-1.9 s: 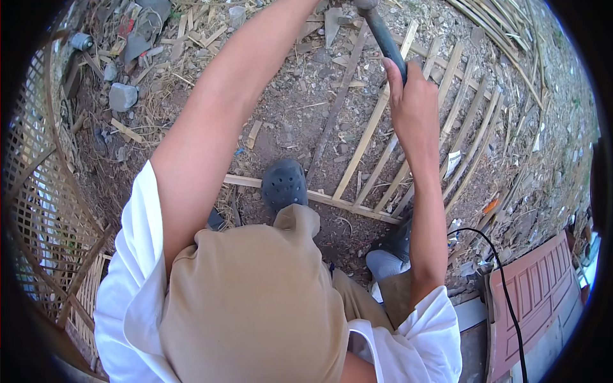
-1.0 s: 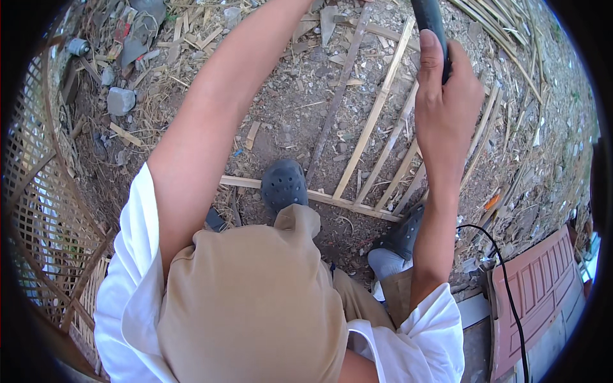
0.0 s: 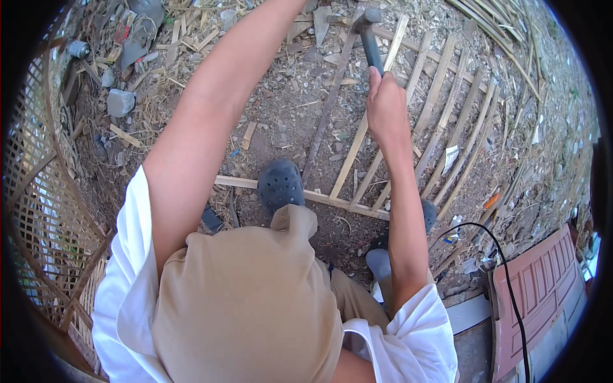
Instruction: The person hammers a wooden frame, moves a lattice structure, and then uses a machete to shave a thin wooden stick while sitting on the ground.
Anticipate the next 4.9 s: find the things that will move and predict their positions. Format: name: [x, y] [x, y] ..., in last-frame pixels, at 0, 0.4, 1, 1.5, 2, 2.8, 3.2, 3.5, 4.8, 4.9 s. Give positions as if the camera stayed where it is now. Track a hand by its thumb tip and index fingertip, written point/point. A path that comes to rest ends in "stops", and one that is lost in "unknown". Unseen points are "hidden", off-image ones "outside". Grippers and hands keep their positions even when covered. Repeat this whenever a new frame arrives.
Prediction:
hammer with dark blue handle: [371, 48] [418, 52] [389, 67] [506, 191] [498, 214] stops
slatted bamboo frame: [410, 129] [410, 129] [410, 129] [410, 129] [410, 129] [401, 134] [406, 152] [406, 167] [400, 110] [401, 115]
left hand: outside outside outside [282, 44]/[296, 39] [237, 148]/[247, 135] [255, 261]/[252, 253] [264, 235]/[263, 230] [265, 217]/[264, 210] [245, 130]/[269, 124] [249, 122]/[271, 124]
right hand: [378, 65]/[383, 78] [388, 63]/[393, 79] [379, 89]/[391, 92] [493, 200]/[503, 193] [497, 130]/[498, 132] [452, 73]/[456, 49] [464, 65]/[478, 41] [470, 56]/[478, 57] [474, 130]/[464, 130] [474, 142]/[463, 140]

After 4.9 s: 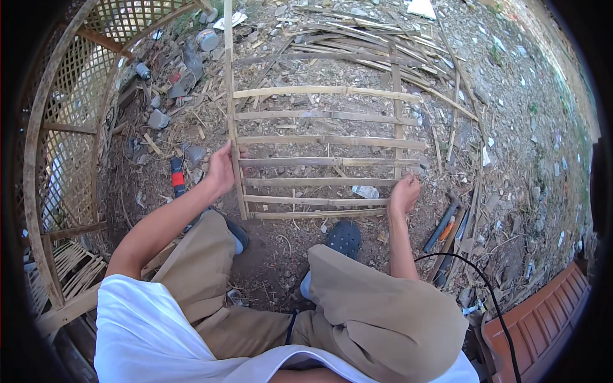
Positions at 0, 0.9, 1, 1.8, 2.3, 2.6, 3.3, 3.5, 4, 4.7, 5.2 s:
slatted bamboo frame: [321, 141] [305, 114] [308, 105] [179, 110] [318, 63] [341, 73] [454, 158] [487, 156] [511, 172] [504, 187] [505, 194]
left hand: [228, 140]/[242, 148] [224, 30]/[221, 43] [224, 21]/[218, 26] outside [216, 101]/[211, 99] [226, 179]/[221, 177] [234, 216]/[229, 213] [238, 218]/[234, 215] [237, 219]/[233, 216] stops
right hand: [410, 173]/[403, 178] [348, 211]/[344, 204] [335, 219]/[331, 209] [454, 106]/[457, 134] [429, 177]/[420, 200] [439, 186]/[427, 209] [497, 89]/[482, 102] [520, 116]/[510, 126] [501, 205]/[492, 206] [490, 227]/[483, 226] [483, 240]/[475, 243]

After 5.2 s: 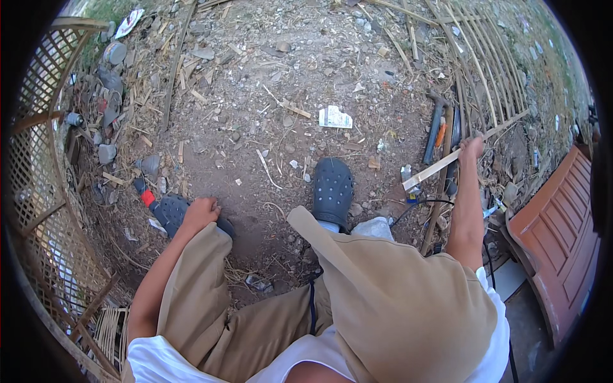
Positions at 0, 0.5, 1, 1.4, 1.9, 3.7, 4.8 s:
slatted bamboo frame: [490, 81] [488, 79] [495, 85] [498, 91] [504, 83] [509, 104] [509, 107]
left hand: [218, 209]/[212, 209] [219, 209]/[212, 210] [218, 208]/[212, 207] [215, 209]/[208, 209] [212, 207]/[205, 207] [179, 215]/[174, 226] [227, 220]/[222, 221]
right hand: [481, 133]/[473, 139] [470, 132]/[467, 136] [467, 134]/[463, 138] [467, 133]/[462, 143] [464, 133]/[461, 142] [464, 136]/[459, 142] [463, 137]/[467, 145]

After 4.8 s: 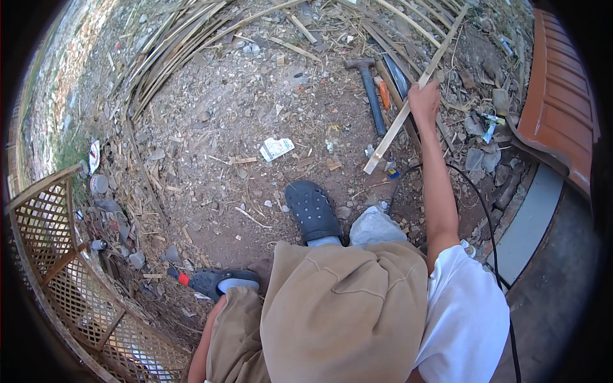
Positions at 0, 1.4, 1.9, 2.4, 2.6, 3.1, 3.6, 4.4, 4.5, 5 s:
hammer with dark blue handle: [372, 96] [222, 219] [223, 270] [228, 279] [223, 293] [208, 276] [209, 255] [226, 254] stops
machete: [398, 84] [398, 84] [398, 84] [405, 87] [446, 111] [518, 81] [264, 172] [237, 187] [230, 199] [230, 191]
black sheath with red band: [184, 280] [184, 280] [184, 280] [184, 280] [184, 280] [184, 280] [184, 280] [188, 277] [197, 288] [198, 280]
left hand: [254, 267]/[252, 269] [203, 232]/[223, 214] [201, 242]/[205, 256] [210, 247]/[212, 263] [204, 262]/[206, 278] [204, 247]/[202, 260] [217, 233]/[216, 237] [197, 274]/[185, 279] [205, 288]/[192, 295] [208, 277]/[196, 285]
right hand: [415, 81]/[425, 86] [233, 245]/[225, 218] [411, 102]/[419, 91] [421, 126]/[433, 100] [456, 136]/[463, 115] [502, 131]/[503, 119] [270, 178]/[272, 169] [267, 205]/[270, 198] [268, 210]/[272, 204] [269, 204]/[273, 198]

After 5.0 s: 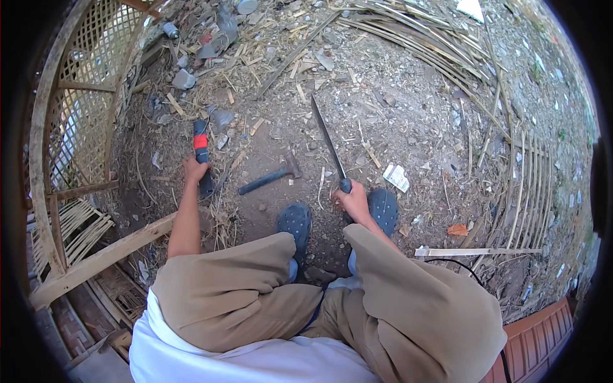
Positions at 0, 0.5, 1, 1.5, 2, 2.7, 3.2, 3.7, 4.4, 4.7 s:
machete: [333, 153] [346, 158] [350, 164] [346, 165] [340, 162] [339, 161] [318, 173] [302, 181] [310, 180] [315, 185]
black sheath with red band: [202, 155] [196, 155] [224, 156] [242, 162] [242, 162] [239, 163] [260, 150] [214, 134] [217, 136] [229, 148]
long weathered bamboo strip: [297, 51] [297, 51] [297, 51] [297, 51] [311, 41] [275, 75] stops
left hand: [212, 164]/[194, 154] [203, 165]/[190, 158] [222, 174]/[210, 159] [221, 120]/[224, 107] [271, 86]/[280, 70] [255, 130]/[246, 112] [262, 165]/[260, 144] [236, 153]/[248, 140] [238, 153]/[250, 141] [247, 165]/[257, 156]
right hand: [337, 192]/[343, 194] [341, 191]/[351, 191] [343, 192]/[353, 191] [340, 194]/[349, 192] [337, 199]/[344, 200] [336, 197]/[344, 198] [332, 210]/[344, 214] [327, 215]/[341, 219] stops

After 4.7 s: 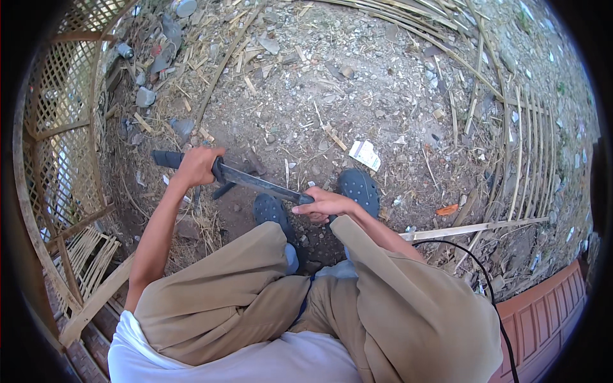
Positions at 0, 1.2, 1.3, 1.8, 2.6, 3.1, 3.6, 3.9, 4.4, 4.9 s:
machete: [268, 188] [280, 176] [279, 179] [187, 148] [196, 147] stops
black sheath with red band: [187, 162] [229, 190] [225, 188] [180, 185] stops
white paper scrap: [365, 154] [365, 154] [365, 154] [365, 154] [391, 147] [404, 137] stops
left hand: [211, 172]/[218, 161] [261, 194]/[269, 168] [256, 194]/[264, 170] [188, 176]/[177, 158] [246, 174]/[251, 152] [277, 166]/[291, 150] [309, 165]/[332, 155] [280, 152]/[296, 138] [279, 172]/[294, 163] [282, 209]/[297, 202]
right hand: [294, 212]/[314, 211] [300, 168]/[300, 168] [301, 170]/[304, 169] [305, 206]/[303, 203] [406, 146]/[405, 133] [365, 167]/[359, 154] [379, 156]/[385, 143] [367, 171]/[366, 149] [367, 180]/[358, 163] [389, 149]/[389, 139]

